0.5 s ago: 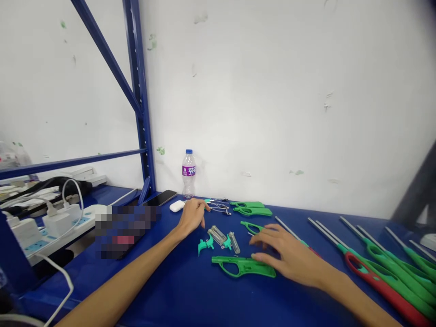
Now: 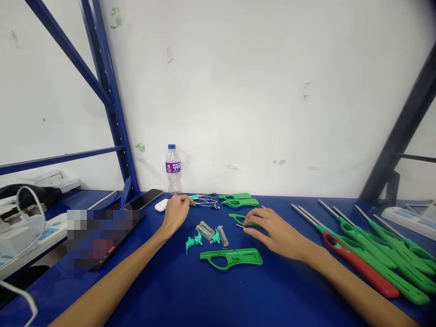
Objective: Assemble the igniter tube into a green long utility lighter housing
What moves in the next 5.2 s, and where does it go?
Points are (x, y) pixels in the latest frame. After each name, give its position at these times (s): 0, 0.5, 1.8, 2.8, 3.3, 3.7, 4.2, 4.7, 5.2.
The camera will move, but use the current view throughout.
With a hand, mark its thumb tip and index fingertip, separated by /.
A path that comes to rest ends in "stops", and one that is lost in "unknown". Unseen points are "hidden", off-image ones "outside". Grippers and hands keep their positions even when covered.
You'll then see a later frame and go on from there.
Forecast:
metal igniter tube with teal collar and wires: (193, 202) (194, 199) (200, 196) (199, 198) (211, 207) (231, 222) (239, 227) (235, 226) (235, 225)
left hand: (196, 197)/(191, 197) (196, 200)/(193, 196) (205, 198)/(204, 195) (205, 201)/(204, 199) (211, 209)/(214, 210) (229, 227)/(232, 219) (232, 231)/(238, 226) (229, 226)/(234, 228) (228, 231)/(236, 227)
right hand: (246, 229)/(243, 228) (251, 224)/(248, 223) (251, 221)/(246, 218) (242, 260)/(243, 249) (245, 228)/(243, 226) (240, 239)/(234, 225) (245, 231)/(243, 232) stops

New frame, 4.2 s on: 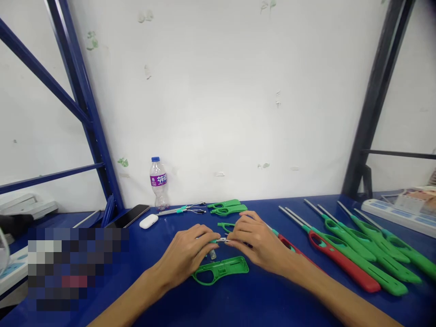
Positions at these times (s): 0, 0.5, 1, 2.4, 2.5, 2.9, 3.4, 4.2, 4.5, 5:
metal igniter tube with teal collar and wires: (217, 241) (214, 240) (213, 240) (202, 226) (201, 226) (202, 226) (200, 228) (202, 232) (199, 234) (197, 240)
left hand: (216, 245)/(222, 238) (212, 239)/(219, 241) (212, 246)/(221, 240) (204, 230)/(209, 225) (202, 228)/(207, 224) (203, 230)/(210, 223) (203, 231)/(208, 224) (204, 234)/(211, 229) (204, 236)/(208, 238) (206, 239)/(198, 250)
right hand: (229, 243)/(227, 245) (229, 242)/(228, 245) (230, 243)/(229, 245) (231, 235)/(226, 223) (233, 233)/(227, 223) (233, 231)/(228, 228) (234, 229)/(229, 227) (235, 228)/(229, 216) (234, 230)/(227, 224) (230, 240)/(224, 234)

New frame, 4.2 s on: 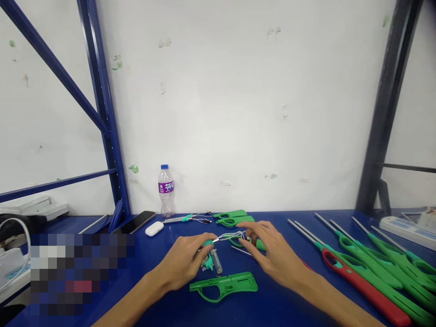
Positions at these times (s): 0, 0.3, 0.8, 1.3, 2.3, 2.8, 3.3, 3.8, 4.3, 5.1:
metal igniter tube with teal collar and wires: (209, 243) (206, 244) (203, 250) (204, 252) (205, 252) (204, 251) (204, 252) (205, 252) stops
left hand: (211, 245)/(218, 240) (210, 247)/(214, 249) (213, 251)/(204, 261) (209, 251)/(200, 262) stops
right hand: (243, 240)/(236, 227) (242, 242)/(235, 236) (238, 252)/(231, 245) (236, 258)/(231, 248) (237, 257)/(230, 248) (239, 253)/(229, 243) (238, 253)/(231, 244) (238, 254)/(231, 246) (239, 255)/(230, 243) (238, 256)/(231, 247)

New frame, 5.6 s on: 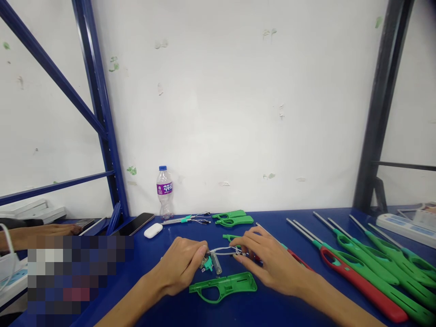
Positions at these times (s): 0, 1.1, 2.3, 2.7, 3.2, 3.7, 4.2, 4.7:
metal igniter tube with teal collar and wires: (207, 253) (207, 243) (215, 261) stops
left hand: (206, 247)/(201, 264) (210, 247)/(219, 239) (219, 267)/(227, 242) (223, 266)/(224, 260) (218, 261)/(222, 258) (216, 262)/(220, 258) (217, 265)/(222, 261) (217, 265)/(222, 262)
right hand: (237, 257)/(231, 250) (239, 253)/(230, 243) (229, 270)/(226, 261) (232, 261)/(229, 262) (235, 256)/(232, 257) (233, 263)/(228, 259) (233, 260)/(228, 262) (236, 260)/(229, 262)

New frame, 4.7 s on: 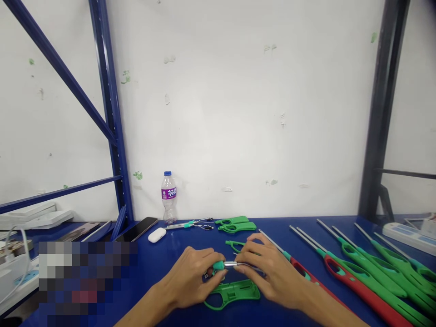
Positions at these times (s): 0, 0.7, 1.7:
right hand: (239, 266)/(233, 268) (241, 266)/(235, 270) (238, 269)/(230, 257)

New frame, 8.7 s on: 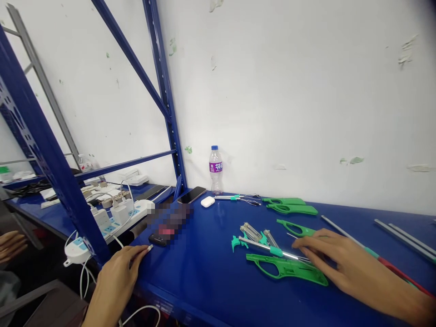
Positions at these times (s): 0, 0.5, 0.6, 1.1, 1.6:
right hand: (304, 251)/(291, 246) (304, 250)/(291, 246) (303, 250)/(290, 247) (213, 218)/(207, 217) (184, 210)/(185, 202)

